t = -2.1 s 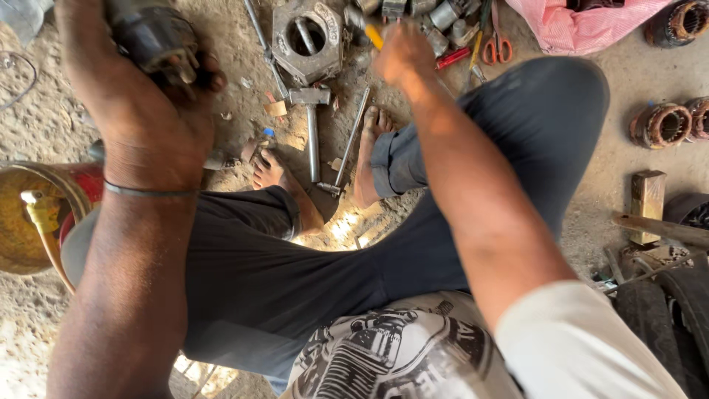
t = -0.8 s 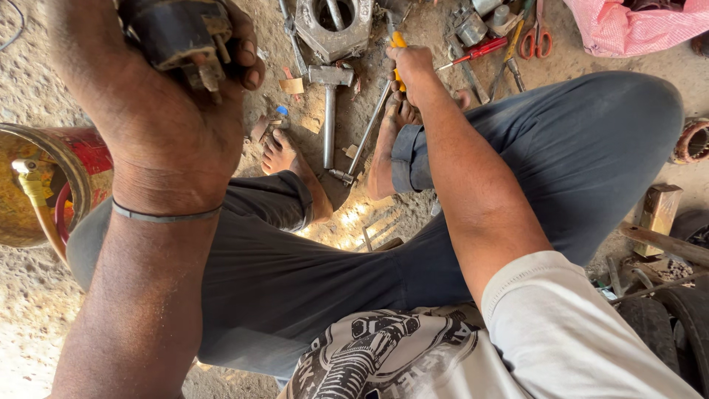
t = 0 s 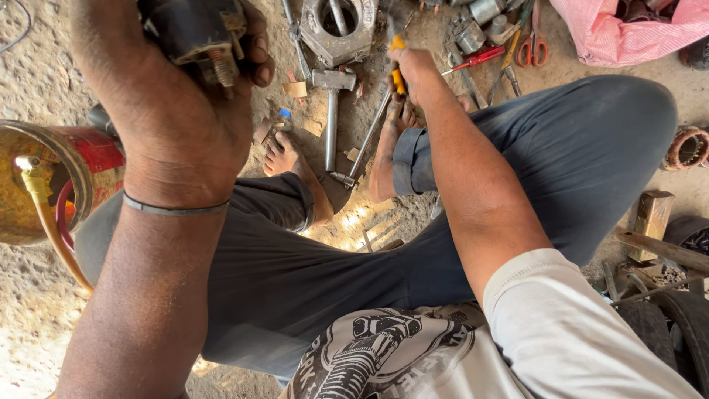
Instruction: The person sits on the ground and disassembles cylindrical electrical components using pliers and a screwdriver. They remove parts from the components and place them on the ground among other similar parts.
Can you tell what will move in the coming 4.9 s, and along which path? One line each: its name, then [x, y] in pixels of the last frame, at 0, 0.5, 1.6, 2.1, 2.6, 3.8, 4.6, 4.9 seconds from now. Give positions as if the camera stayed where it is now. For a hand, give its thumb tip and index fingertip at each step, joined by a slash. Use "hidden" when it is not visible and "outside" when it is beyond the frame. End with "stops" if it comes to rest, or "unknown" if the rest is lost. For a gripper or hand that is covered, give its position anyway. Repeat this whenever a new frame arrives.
cylindrical starter solenoid with black cap: [194, 24] [195, 23] [216, 21] outside outside hidden hidden [260, 51]
yellow-handled pliers: [397, 58] [394, 57] [409, 29] [432, 8] outside [359, 55] [323, 132] [323, 132]
left hand: outside/[207, 20] [102, 4]/[209, 25] [115, 18]/[211, 28] outside outside outside unknown
right hand: [392, 52]/[391, 67] [394, 46]/[391, 62] [420, 18]/[409, 32] outside outside [356, 91]/[357, 78] [342, 122]/[352, 113] [477, 46]/[499, 47]

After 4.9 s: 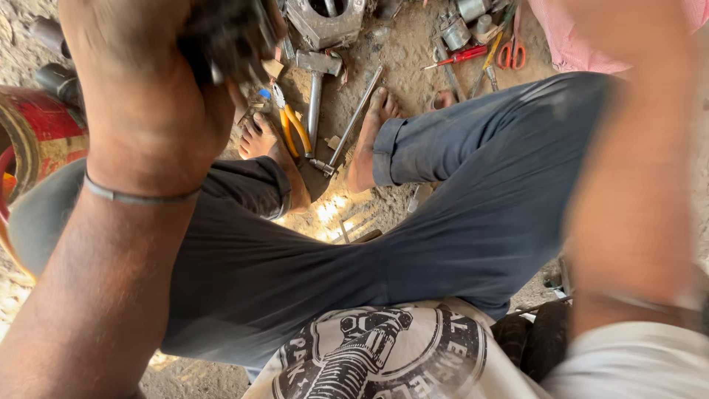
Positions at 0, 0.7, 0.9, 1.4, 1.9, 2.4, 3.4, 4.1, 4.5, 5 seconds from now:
cylindrical starter solenoid with black cap: [227, 35] outside outside outside outside outside outside outside outside outside
red-handled screwdriver: [459, 58] [453, 58] [467, 56] [531, 47] [344, 116] [328, 102] [348, 84] [338, 67] [356, 98] [365, 80]
right hand: [459, 48]/[479, 51] [459, 72]/[462, 57] [462, 64]/[466, 47] outside [347, 130]/[339, 58] [345, 130]/[330, 79] [356, 110]/[345, 79] [354, 107]/[346, 80] [364, 120]/[346, 86] [381, 106]/[361, 61]

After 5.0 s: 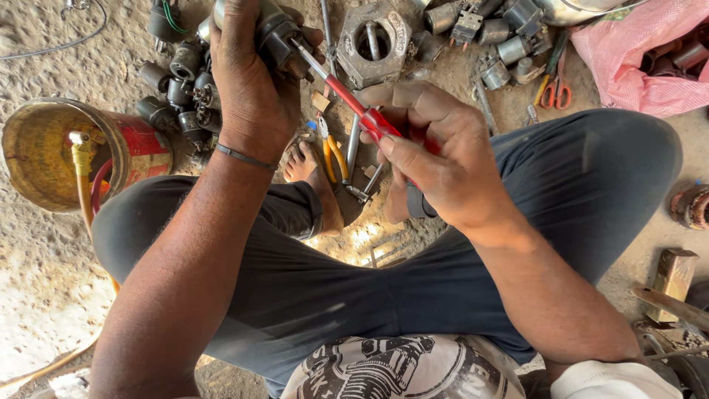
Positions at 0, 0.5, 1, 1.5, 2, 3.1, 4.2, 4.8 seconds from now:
cylindrical starter solenoid with black cap: [271, 31] [263, 34] [256, 28] [257, 33] [371, 55] [263, 25] [265, 21] [270, 24]
red-handled screwdriver: [369, 117] [379, 96] [376, 97] [377, 88] [471, 139] [391, 78] [384, 97] [397, 82]
left hand: [236, 2]/[256, 3] outside outside outside [362, 16]/[363, 26] outside outside outside
right hand: [384, 141]/[369, 100] [415, 114]/[392, 78] [404, 110]/[415, 94] [424, 111]/[426, 90] [331, 113]/[326, 94] [428, 114]/[456, 75] [412, 134]/[421, 102] [439, 106]/[440, 97]

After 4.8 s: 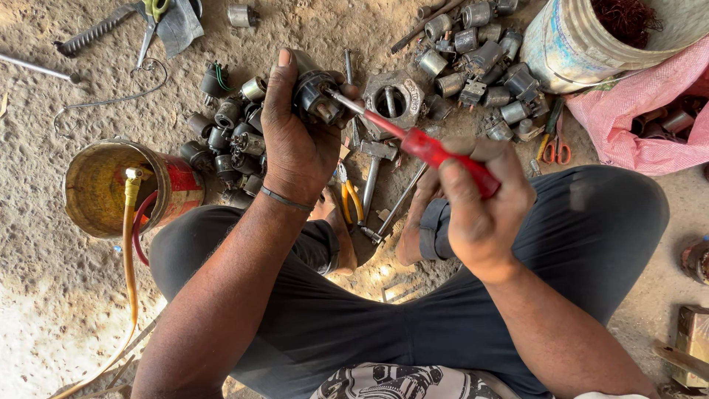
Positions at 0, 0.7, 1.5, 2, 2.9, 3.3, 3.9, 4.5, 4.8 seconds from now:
cylindrical starter solenoid with black cap: [310, 89] [297, 80] [300, 84] [302, 88] [299, 82] [300, 85] [299, 80] [354, 60] [357, 55]
red-handled screwdriver: [414, 142] [399, 151] [409, 144] [408, 143] [407, 142] [407, 143] [412, 135] [452, 124] [519, 109]
left hand: [279, 61]/[310, 63] [284, 59]/[295, 51] [276, 63]/[299, 55] [280, 66]/[300, 62] [276, 61]/[287, 50] [276, 62]/[292, 52] [277, 54]/[279, 33] [342, 62]/[345, 13] [365, 69]/outside
right hand: [449, 164]/[451, 156] [415, 180]/[429, 164] [447, 172]/[451, 155] [448, 173]/[459, 149] [444, 172]/[460, 142] [447, 171]/[461, 139] [435, 161]/[445, 122] [451, 136]/[476, 125] [503, 131]/[501, 124]

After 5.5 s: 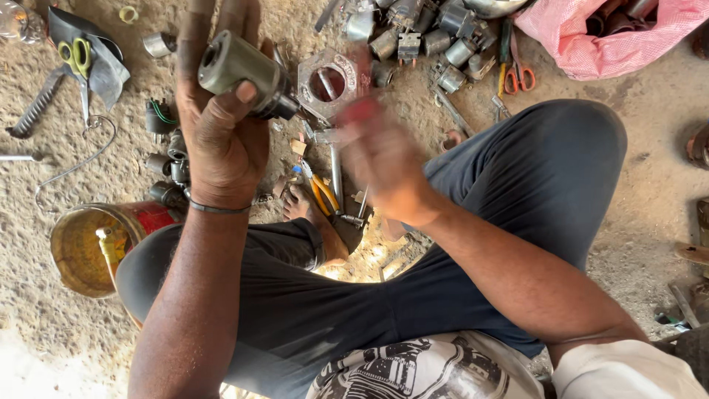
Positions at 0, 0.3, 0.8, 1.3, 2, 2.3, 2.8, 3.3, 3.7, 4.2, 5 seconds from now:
cylindrical starter solenoid with black cap: [246, 75] [259, 87] [266, 96] [221, 96] [213, 93] [206, 96] [215, 92] [216, 88] [217, 92] [217, 92] [185, 217]
red-handled screwdriver: [358, 105] [359, 96] [352, 95] [357, 96] [301, 164] [298, 168] [307, 160] [299, 165] [302, 172] [304, 162] [301, 234]
left hand: [251, 99]/[203, 6] [257, 106]/[228, 14] [262, 120]/[239, 42] [171, 70]/[188, 49] [162, 83]/[187, 60] [158, 80]/[175, 62] [163, 76]/[169, 51] [175, 74]/[172, 54] [181, 75]/[174, 63] [189, 81]/[168, 62] [174, 198]/[164, 185]
right hand: [354, 132]/[351, 124] [335, 126]/[336, 119] [323, 121]/[322, 115] [330, 120]/[331, 118] [306, 182]/[296, 137] [308, 189]/[286, 150] [315, 181]/[293, 146] [311, 183]/[288, 148] [313, 169]/[287, 151] [302, 177]/[286, 151] [318, 233]/[285, 221]

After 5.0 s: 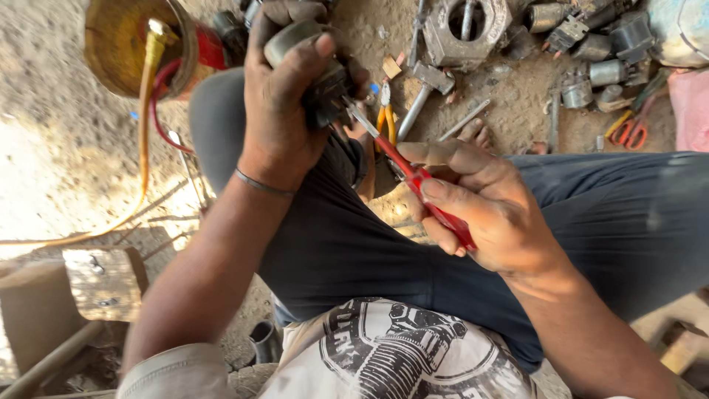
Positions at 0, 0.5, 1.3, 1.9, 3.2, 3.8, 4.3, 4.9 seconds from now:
cylindrical starter solenoid with black cap: [310, 72] [307, 56] [304, 37] [297, 36] [305, 42] [297, 32] [296, 33] [298, 21]
red-handled screwdriver: [413, 175] [384, 124] [435, 110] [422, 116] [398, 156] [392, 148] [402, 145] [415, 135]
left hand: [321, 44]/[308, 18] [307, 16]/outside outside outside outside/[307, 8] outside outside outside
right hand: [431, 186]/[405, 151] [394, 163]/[394, 132] [500, 133]/[476, 123] [469, 154]/[485, 120] [411, 194]/[397, 136] [393, 182]/[392, 125] [406, 177]/[402, 124] [418, 167]/[427, 119]

